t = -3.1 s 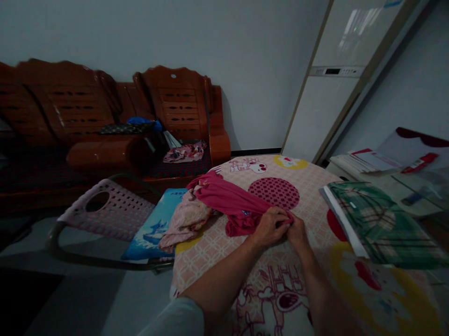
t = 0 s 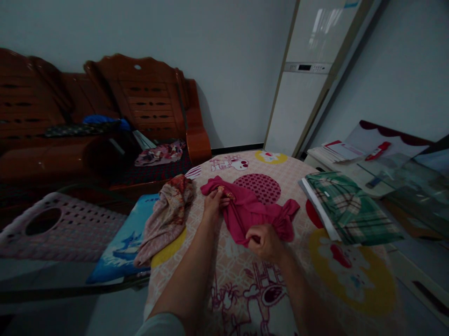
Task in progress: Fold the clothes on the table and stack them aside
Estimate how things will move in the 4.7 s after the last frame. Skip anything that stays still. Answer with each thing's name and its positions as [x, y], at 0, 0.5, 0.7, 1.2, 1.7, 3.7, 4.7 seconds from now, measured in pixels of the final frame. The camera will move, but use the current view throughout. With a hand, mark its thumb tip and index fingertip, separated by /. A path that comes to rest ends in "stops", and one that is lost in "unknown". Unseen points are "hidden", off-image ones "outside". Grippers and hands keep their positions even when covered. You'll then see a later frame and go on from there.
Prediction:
magenta shirt: [249, 213] [243, 232] [249, 233] [258, 225] [258, 224] [250, 210] [254, 207]
left hand: [225, 188]/[223, 192] [230, 188]/[230, 193] [261, 207]/[258, 214] [225, 200]/[217, 192] [235, 199]/[231, 203] [211, 235]/[214, 233] [220, 239]/[231, 233]
right hand: [253, 242]/[248, 246] [255, 221]/[255, 206] [258, 215]/[265, 199] [295, 208]/[301, 209] [291, 209]/[296, 208] [300, 221]/[299, 221] [313, 224]/[308, 221]

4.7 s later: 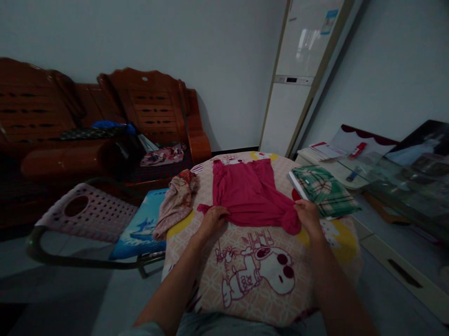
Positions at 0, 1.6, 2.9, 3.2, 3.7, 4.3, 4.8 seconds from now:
magenta shirt: [248, 194] [251, 212] [246, 207] [246, 209] [246, 210] [242, 209] [242, 212]
left hand: [221, 220]/[230, 216] [226, 241]/[225, 247] unknown
right hand: [296, 206]/[293, 204] [277, 240]/[281, 248] [250, 220]/[248, 222] [250, 220]/[248, 222] [250, 219]/[248, 221] [250, 219]/[249, 221] [248, 257]/[247, 257]

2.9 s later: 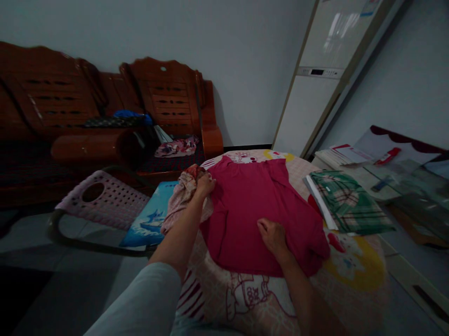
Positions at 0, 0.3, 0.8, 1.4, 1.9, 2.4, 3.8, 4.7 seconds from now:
magenta shirt: [257, 209] [256, 212] [257, 213] [253, 211] [253, 215] [254, 213] [254, 213] [250, 218]
right hand: [260, 224]/[257, 225] [260, 223]/[257, 225] [260, 223]/[258, 224] [260, 223]/[258, 224] [255, 265]/[254, 264] [260, 267]/[255, 270] [250, 262]/[251, 264] [291, 194]/[289, 194]

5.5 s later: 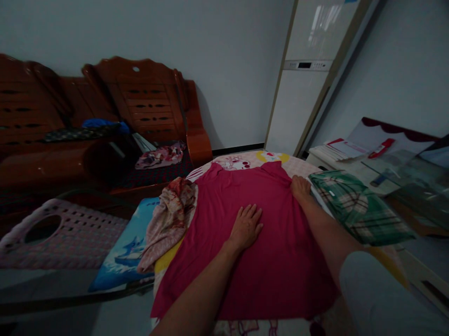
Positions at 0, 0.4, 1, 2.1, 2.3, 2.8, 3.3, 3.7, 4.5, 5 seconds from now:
magenta shirt: [251, 238] [250, 237] [252, 234] [256, 232] [257, 233] [257, 235] [264, 238] [264, 229] [273, 233] [271, 230]
left hand: [262, 224]/[262, 211] [262, 224]/[262, 210] [263, 224]/[265, 210] [237, 208]/[237, 199] [213, 208]/[211, 201] [184, 259]/[178, 261] [225, 260]/[224, 272] [209, 192]/[207, 185] [251, 185]/[254, 184] [231, 182]/[235, 177]
right hand: [295, 181]/[293, 182] [303, 199]/[302, 197] [317, 220]/[321, 219] [258, 265]/[251, 262] [236, 280]/[230, 280] [219, 281]/[212, 280] [222, 259]/[224, 269] [226, 266]/[226, 271] [258, 283]/[249, 256] [265, 275]/[263, 253]

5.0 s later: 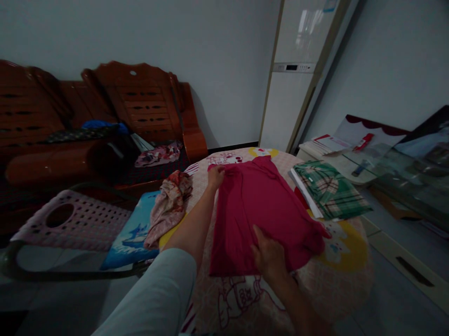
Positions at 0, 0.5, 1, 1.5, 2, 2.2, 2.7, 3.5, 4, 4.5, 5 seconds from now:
magenta shirt: [258, 213] [258, 213] [258, 213] [257, 214] [242, 213] [240, 212] [240, 212] [242, 213] [240, 215] [243, 215] [240, 221]
left hand: [224, 174]/[228, 170] [224, 180]/[227, 173] [226, 179]/[231, 174] [216, 176]/[221, 166] [203, 179]/[208, 172] [196, 187]/[199, 180] [201, 191]/[202, 187] [227, 186]/[225, 182] [250, 201]/[247, 190] [252, 203]/[251, 194] [252, 205]/[251, 195]
right hand: [252, 246]/[251, 230] [217, 275]/[211, 263] [216, 271]/[212, 273] unknown

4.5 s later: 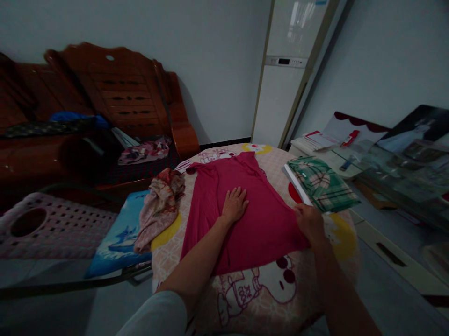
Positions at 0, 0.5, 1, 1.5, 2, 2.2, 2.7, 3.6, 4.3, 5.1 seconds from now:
right hand: [296, 209]/[293, 210] [243, 184]/[241, 177] [273, 168]/[271, 166] [282, 182]/[277, 182] [295, 218]/[305, 224] [296, 223]/[307, 227] [300, 224]/[305, 227] [301, 221]/[308, 224] [308, 226]/[307, 227] [308, 252]/[299, 251]

